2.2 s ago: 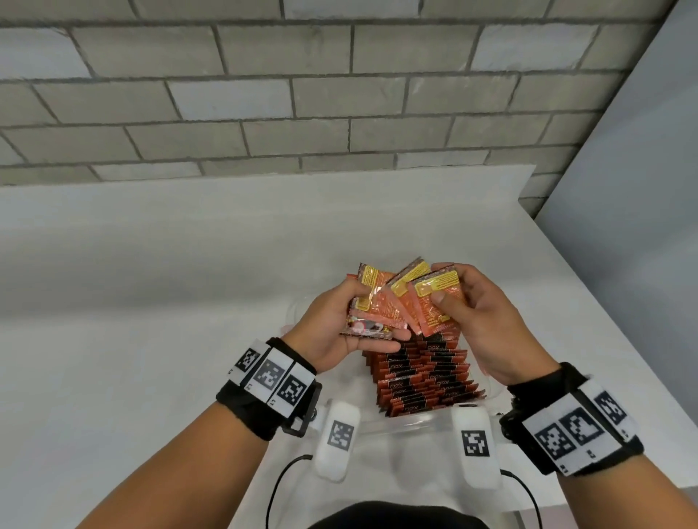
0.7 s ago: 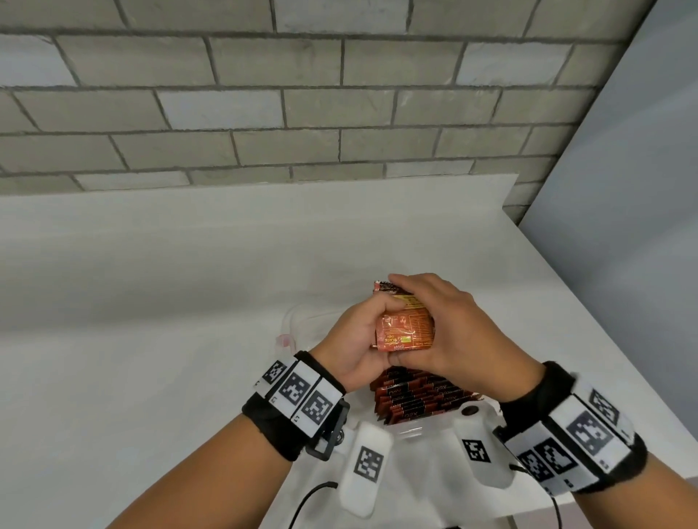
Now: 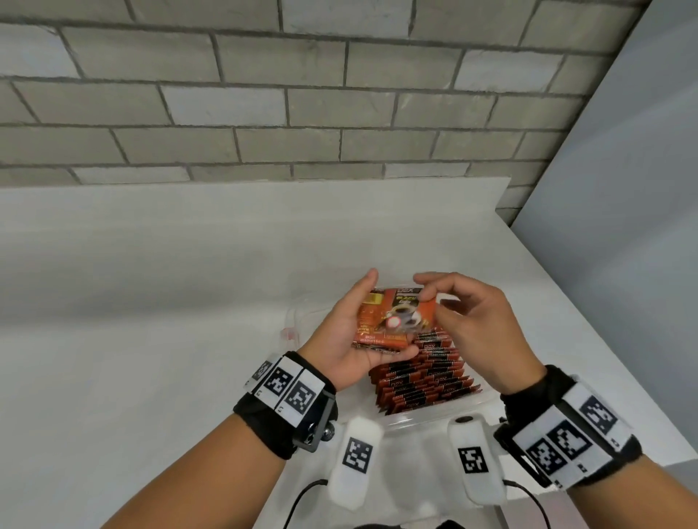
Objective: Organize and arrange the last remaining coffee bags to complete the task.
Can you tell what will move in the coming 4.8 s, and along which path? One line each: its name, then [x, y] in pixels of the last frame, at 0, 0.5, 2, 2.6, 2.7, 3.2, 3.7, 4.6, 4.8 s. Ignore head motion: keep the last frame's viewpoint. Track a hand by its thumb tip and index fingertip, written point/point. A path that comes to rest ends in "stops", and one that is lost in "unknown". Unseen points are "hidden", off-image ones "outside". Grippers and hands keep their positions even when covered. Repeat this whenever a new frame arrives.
small stack of orange coffee sachets: [380, 321] [374, 313] [366, 308] stops
orange coffee sachet: [407, 312] [416, 322] [461, 386] [457, 388] [458, 389] hidden hidden hidden hidden
left hand: [385, 275]/[412, 295] [403, 298]/[414, 295] [379, 285]/[392, 281] [377, 286]/[392, 281] [378, 286]/[393, 281] [377, 286]/[393, 282] [373, 288]/[388, 282] [386, 293]/[396, 292] [393, 310]/[399, 289]
right hand: [419, 306]/[417, 301] [428, 315]/[419, 288] [466, 377]/[452, 373] [465, 367]/[448, 371] [463, 370]/[445, 372] [461, 368]/[456, 380] [457, 370]/[469, 371] [400, 331]/[407, 321] [407, 314]/[402, 288]

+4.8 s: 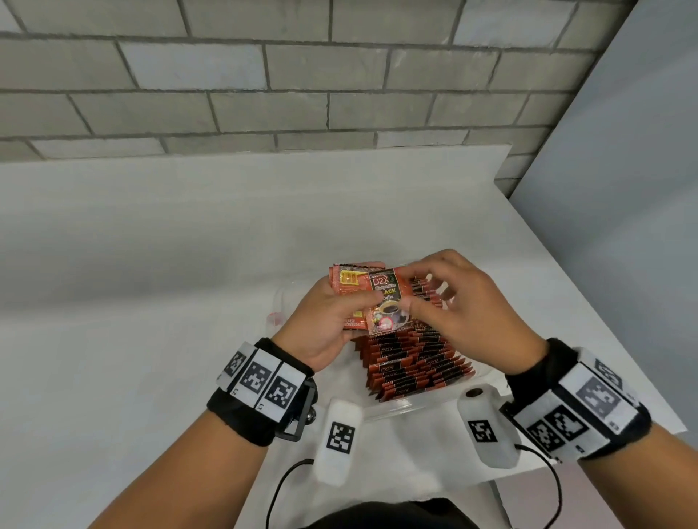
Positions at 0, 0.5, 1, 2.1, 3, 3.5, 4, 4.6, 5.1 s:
small stack of orange coffee sachets: [351, 296] [350, 300] [349, 302] [348, 299] [356, 302] [380, 307] [373, 302] stops
orange coffee sachet: [387, 301] [418, 370] [404, 386] [402, 391] hidden hidden hidden hidden hidden
orange coffee sachet: hidden hidden hidden hidden [392, 299] [431, 321] [456, 365] [445, 377] hidden
left hand: [384, 295]/[390, 272] [370, 277]/[378, 274] [369, 282]/[375, 278] [363, 276]/[373, 278] [386, 283]/[398, 279] [402, 291]/[412, 283] [393, 280]/[402, 278] stops
right hand: [398, 300]/[393, 272] [426, 357]/[414, 357] [411, 368]/[399, 372] [413, 382]/[412, 380] [400, 327]/[408, 316] [441, 304]/[420, 278] [463, 350]/[452, 359] [451, 356]/[438, 363] [456, 359]/[448, 370]

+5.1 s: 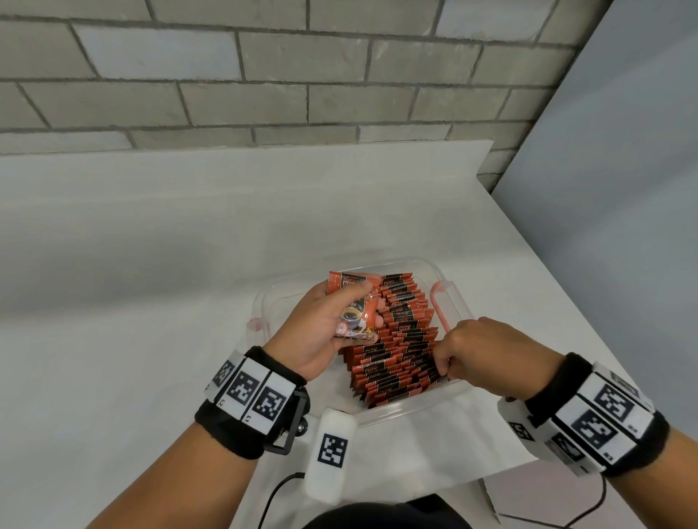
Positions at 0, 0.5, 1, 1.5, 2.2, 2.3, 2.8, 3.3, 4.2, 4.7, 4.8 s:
small stack of orange coffee sachets: [354, 307] [354, 306] [365, 305] [402, 360] [390, 395] [389, 395] hidden hidden hidden hidden hidden
left hand: [373, 283]/[384, 276] [373, 282]/[383, 276] [375, 297]/[380, 287] [344, 273]/[345, 285] [352, 299]/[362, 318] [355, 301]/[368, 318] [349, 303]/[361, 320] [354, 304]/[366, 319] [360, 301]/[378, 317] [348, 291]/[344, 307] [346, 284]/[342, 301]
right hand: [442, 360]/[435, 372] [446, 366]/[448, 361] [417, 323]/[416, 316] [406, 345]/[400, 346] [400, 379]/[390, 388] [401, 379]/[394, 389] [399, 382]/[392, 389] [396, 386]/[390, 385] [412, 334]/[400, 311] [420, 299]/[415, 308] [419, 299]/[414, 299]

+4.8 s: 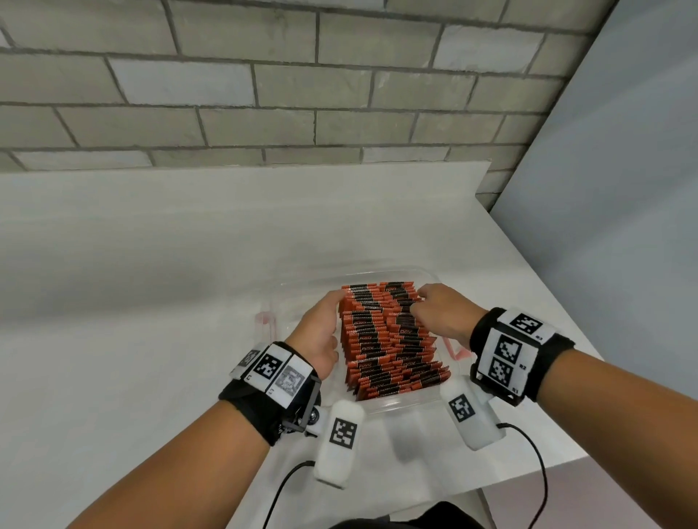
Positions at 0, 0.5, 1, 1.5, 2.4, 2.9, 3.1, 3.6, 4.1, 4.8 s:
left hand: [348, 293]/[344, 310] [348, 293]/[371, 313] [352, 292]/[374, 312] [344, 279]/[349, 301] [341, 263]/[346, 290] [335, 265]/[332, 298] [337, 270]/[342, 300] [350, 277]/[365, 306] [353, 280]/[362, 306] [355, 282]/[361, 305]
right hand: [418, 308]/[413, 309] [381, 326]/[382, 334] [381, 326]/[379, 330] [380, 319]/[375, 325] [373, 306]/[369, 308] [389, 288]/[388, 290] [421, 297]/[419, 312] [422, 321]/[418, 325] [427, 326]/[420, 314] [401, 299]/[402, 312]

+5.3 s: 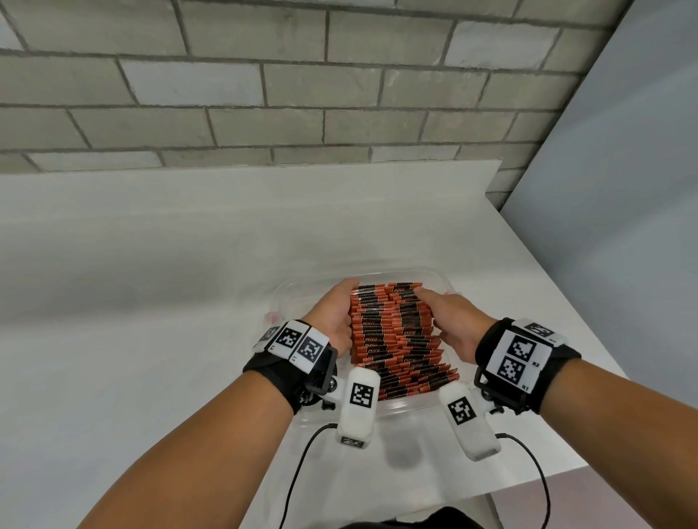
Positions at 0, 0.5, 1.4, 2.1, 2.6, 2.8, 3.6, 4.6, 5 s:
left hand: [368, 283]/[373, 305] [368, 284]/[370, 304] [359, 268]/[374, 297] [355, 285]/[342, 313] [378, 299]/[387, 330] [376, 299]/[382, 329] [379, 312]/[387, 341] [383, 365]/[394, 351] [382, 363]/[389, 351]
right hand: [412, 287]/[408, 310] [412, 283]/[405, 311] [416, 264]/[410, 294] [425, 277]/[436, 302] [422, 294]/[413, 322] [421, 293]/[423, 316] [417, 312]/[412, 336] [425, 358]/[424, 352] [432, 349]/[432, 339]

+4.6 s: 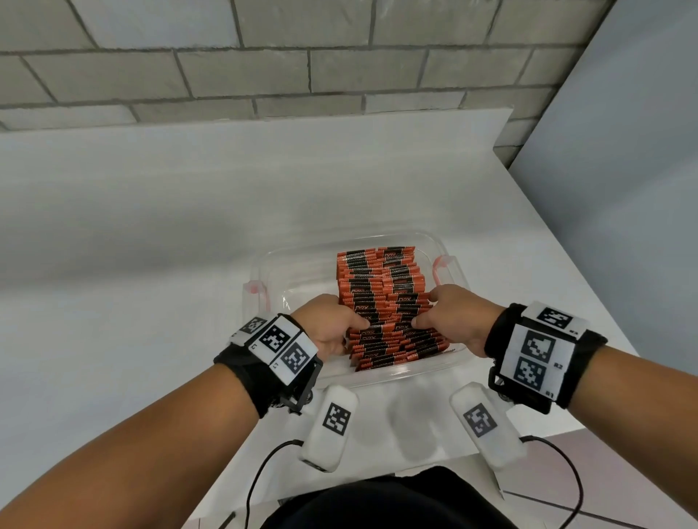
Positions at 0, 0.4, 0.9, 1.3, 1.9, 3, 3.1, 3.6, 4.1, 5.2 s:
left hand: [367, 330]/[379, 316] [366, 329]/[374, 316] [371, 311]/[379, 308] [369, 302]/[376, 310] [369, 299]/[377, 308] [370, 293]/[377, 308] [367, 292]/[372, 306] [373, 301]/[373, 321] [379, 303]/[387, 322] [363, 263]/[370, 288]
right hand: [411, 324]/[411, 318] [419, 315]/[421, 304] [427, 309]/[427, 319] [432, 309]/[427, 322] [440, 306]/[431, 316] [424, 310]/[429, 300] [420, 308]/[427, 305] [399, 295]/[401, 311] [405, 297]/[403, 313] [409, 254]/[420, 273]

